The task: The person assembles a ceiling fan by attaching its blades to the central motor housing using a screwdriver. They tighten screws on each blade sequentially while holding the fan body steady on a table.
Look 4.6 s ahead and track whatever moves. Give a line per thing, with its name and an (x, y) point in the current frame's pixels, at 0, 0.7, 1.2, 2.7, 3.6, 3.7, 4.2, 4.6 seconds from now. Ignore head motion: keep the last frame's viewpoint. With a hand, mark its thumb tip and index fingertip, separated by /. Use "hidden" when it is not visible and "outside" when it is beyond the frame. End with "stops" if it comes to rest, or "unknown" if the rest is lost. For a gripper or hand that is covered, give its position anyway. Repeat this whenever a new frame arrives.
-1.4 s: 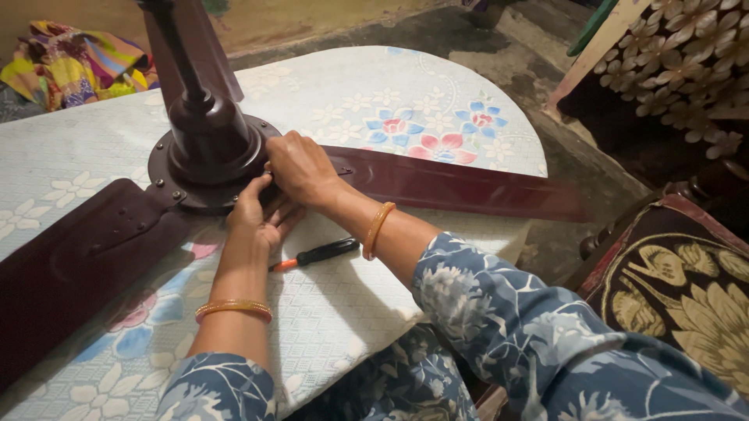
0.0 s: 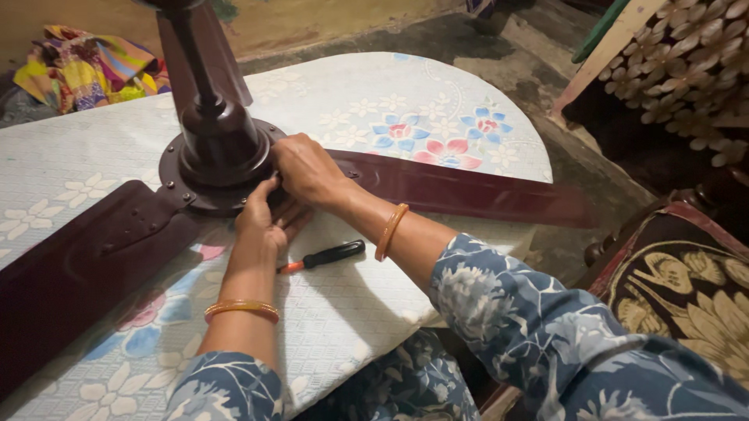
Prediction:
left hand: (274, 178)/(282, 182) (276, 180)/(287, 184) (281, 192)/(288, 202) (292, 158)/(286, 159) (291, 162)/(286, 162) (291, 162)/(287, 162) (300, 167)/(291, 160) (286, 168)/(297, 169)
right hand: (287, 169)/(283, 167) (283, 163)/(288, 166) (301, 195)/(303, 201) (359, 185)/(347, 189) (363, 189)/(353, 192) stops

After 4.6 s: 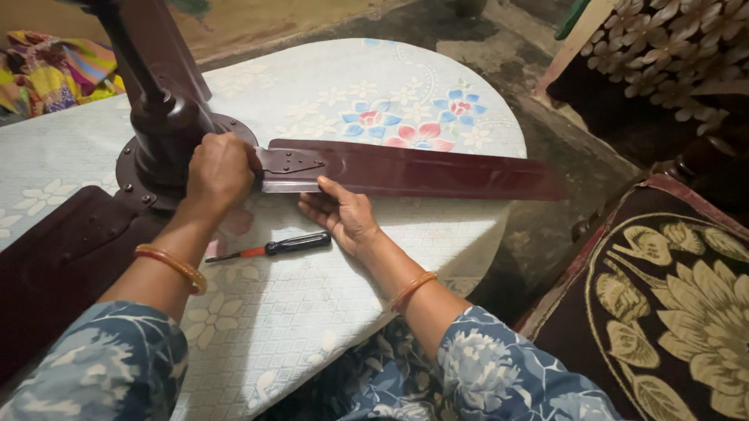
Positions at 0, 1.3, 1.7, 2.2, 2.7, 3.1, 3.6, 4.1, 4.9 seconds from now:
black and orange screwdriver: (284, 246) (284, 246) (272, 250) (279, 266) (303, 197) (267, 153) (229, 112) stops
left hand: (244, 164)/(255, 164) (235, 176)/(227, 166) (253, 182)/(233, 165) (238, 209)/(218, 184) (217, 198)/(213, 186) (208, 181)/(196, 186) (195, 172)/(189, 191) stops
right hand: (324, 180)/(317, 185) (320, 186)/(315, 192) (288, 272)/(291, 241) (296, 273)/(294, 253) (310, 189)/(316, 166) (262, 140)/(262, 115) (223, 102)/(212, 73) (222, 102)/(210, 74) (222, 97)/(205, 68)

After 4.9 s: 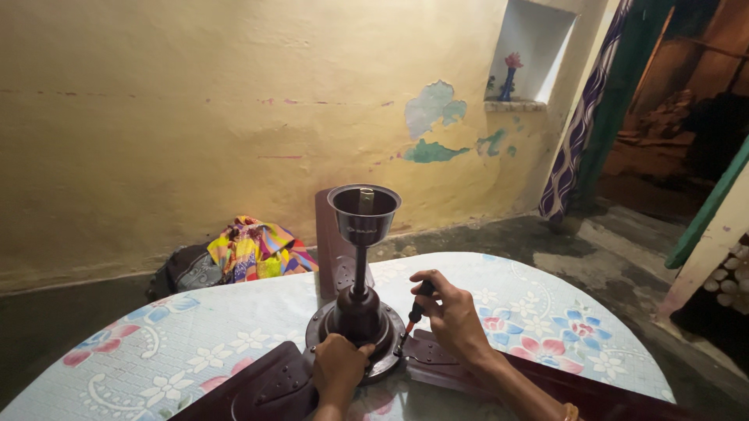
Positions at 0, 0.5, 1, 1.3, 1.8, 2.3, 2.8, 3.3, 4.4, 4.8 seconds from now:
left hand: (373, 345)/(361, 359) (375, 345)/(362, 358) (376, 344)/(355, 352) (379, 342)/(349, 344) (379, 345)/(361, 352) (375, 354)/(326, 305) (377, 359)/(324, 310) stops
right hand: (420, 299)/(414, 279) (404, 296)/(408, 283) (412, 300)/(396, 284) (407, 297)/(406, 284) (407, 285)/(418, 271) (419, 292)/(417, 278) (407, 285)/(413, 270) (403, 291)/(418, 285) (404, 291)/(416, 285) (406, 294)/(399, 287)

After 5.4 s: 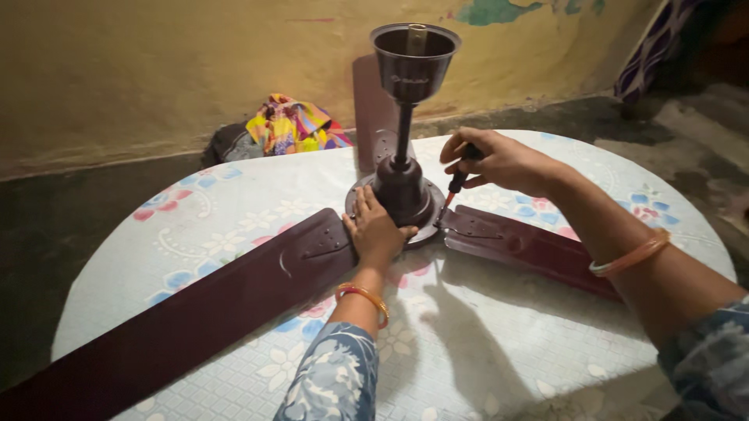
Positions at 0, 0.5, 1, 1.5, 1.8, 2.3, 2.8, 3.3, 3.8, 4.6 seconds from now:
right hand: (451, 165)/(446, 159) (452, 160)/(445, 149) (450, 158)/(449, 148) (444, 159)/(458, 154) (453, 160)/(450, 148) (459, 162)/(449, 148) (455, 161)/(448, 149) (463, 162)/(456, 148) (460, 166)/(453, 158) (458, 181)/(462, 171)

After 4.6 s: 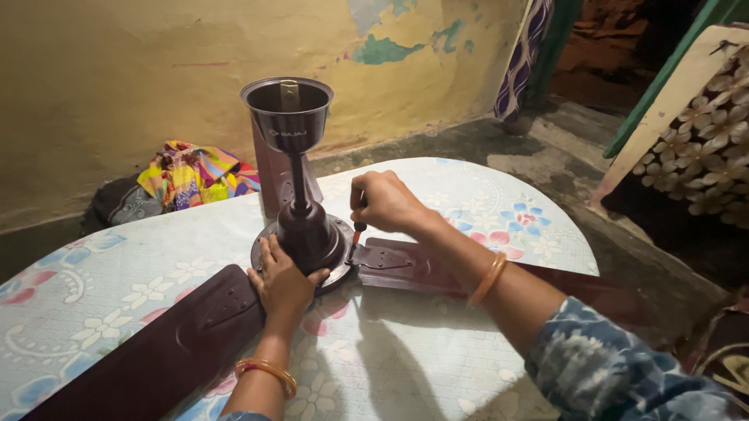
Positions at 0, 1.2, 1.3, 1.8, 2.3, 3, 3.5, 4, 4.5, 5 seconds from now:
left hand: (329, 270)/(268, 235) (327, 273)/(265, 238) (327, 273)/(263, 238) (327, 273)/(265, 239) (329, 273)/(266, 238) (328, 271)/(266, 238) (329, 271)/(267, 239) (331, 271)/(270, 238) (331, 272)/(271, 240) (327, 252)/(269, 216)
right hand: (354, 217)/(356, 207) (356, 224)/(357, 219) (350, 219)/(355, 213) (369, 231)/(362, 223) (358, 222)/(363, 219) (366, 237)/(361, 227) (367, 241)/(356, 221) (359, 206)/(356, 197) (346, 215)/(336, 210) (356, 217)/(348, 194)

